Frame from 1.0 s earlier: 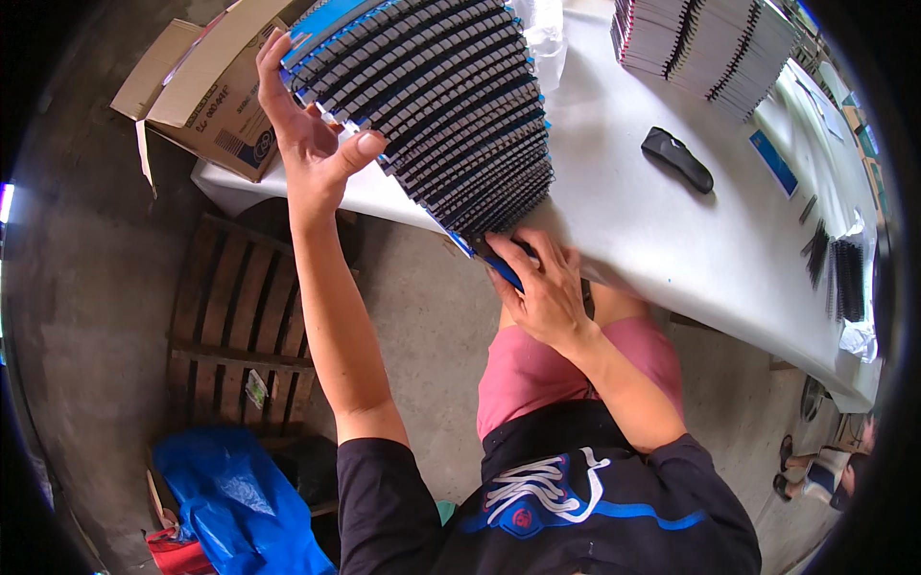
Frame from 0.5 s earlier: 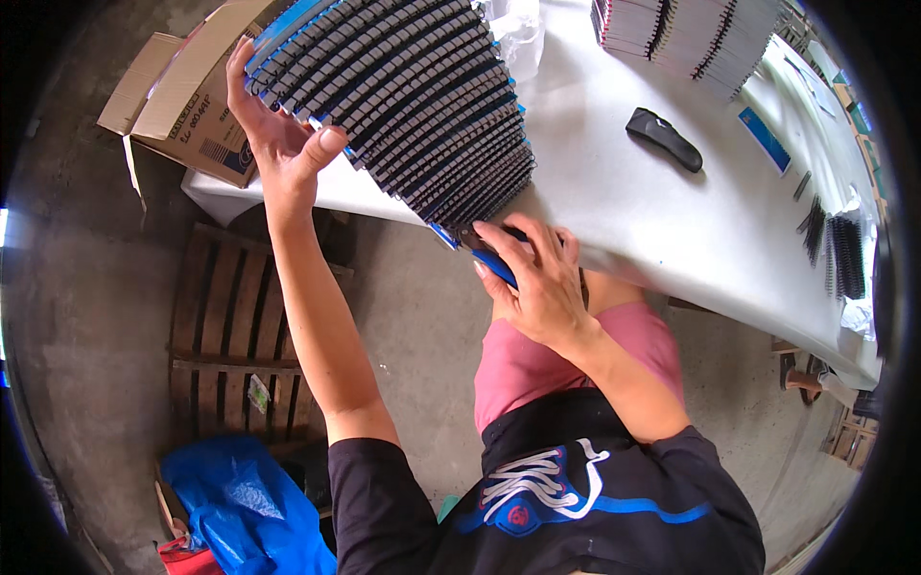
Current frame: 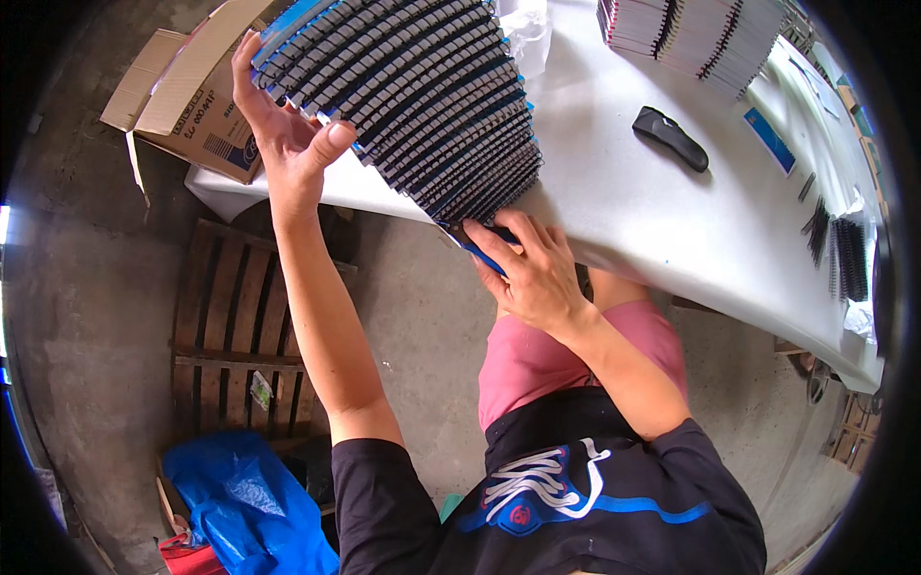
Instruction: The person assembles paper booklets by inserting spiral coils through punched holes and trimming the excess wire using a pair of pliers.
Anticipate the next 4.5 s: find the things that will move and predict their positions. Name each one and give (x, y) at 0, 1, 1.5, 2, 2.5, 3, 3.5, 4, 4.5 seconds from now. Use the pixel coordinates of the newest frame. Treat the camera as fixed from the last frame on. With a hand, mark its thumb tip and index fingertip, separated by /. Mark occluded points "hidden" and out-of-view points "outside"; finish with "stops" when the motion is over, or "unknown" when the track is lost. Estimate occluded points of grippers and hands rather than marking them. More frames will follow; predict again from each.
blue-handled pliers: (484, 247) (499, 252) (495, 250) (488, 254) (500, 257) (496, 260) (502, 257) (498, 250) (500, 248)
left hand: (362, 129)/(244, 40) (357, 125)/(245, 40) (351, 123)/(243, 43) (346, 123)/(237, 45) (344, 116)/(244, 42) stops
right hand: (479, 267)/(472, 227) (496, 268)/(491, 229) (494, 268)/(487, 231) (484, 267)/(480, 247) (498, 276)/(497, 238) (489, 273)/(484, 240) (505, 278)/(496, 242) (503, 271)/(486, 242) (507, 270)/(487, 238)

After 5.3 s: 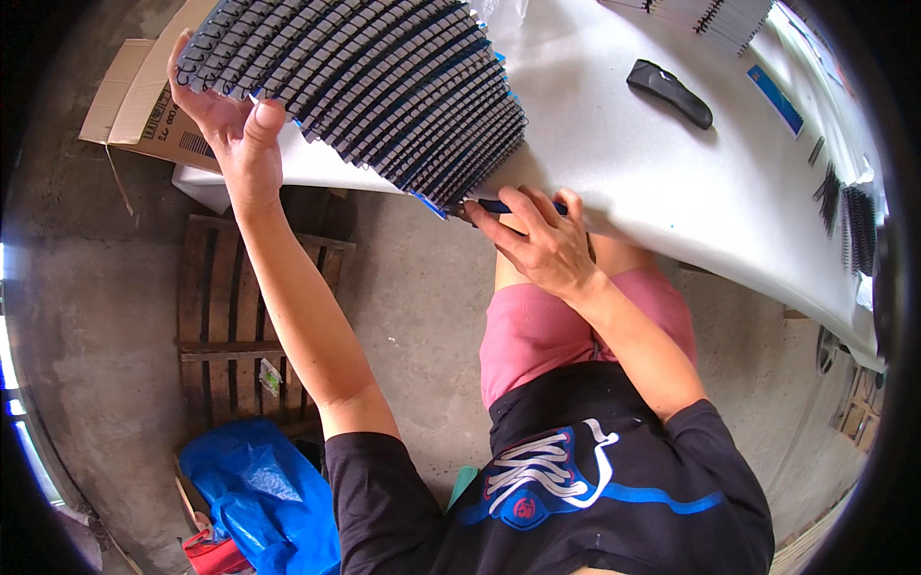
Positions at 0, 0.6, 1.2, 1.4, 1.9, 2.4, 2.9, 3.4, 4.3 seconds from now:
blue-handled pliers: (486, 211) (489, 243) (488, 238) (488, 238) (490, 238) (488, 223) (491, 235) (489, 232) (494, 243)
right hand: (504, 229)/(471, 210) (476, 252)/(472, 221) (479, 251)/(477, 218) (477, 251)/(476, 219) (496, 258)/(482, 220) (495, 250)/(469, 218) (488, 252)/(480, 227) (497, 257)/(482, 219) (487, 248)/(478, 228)

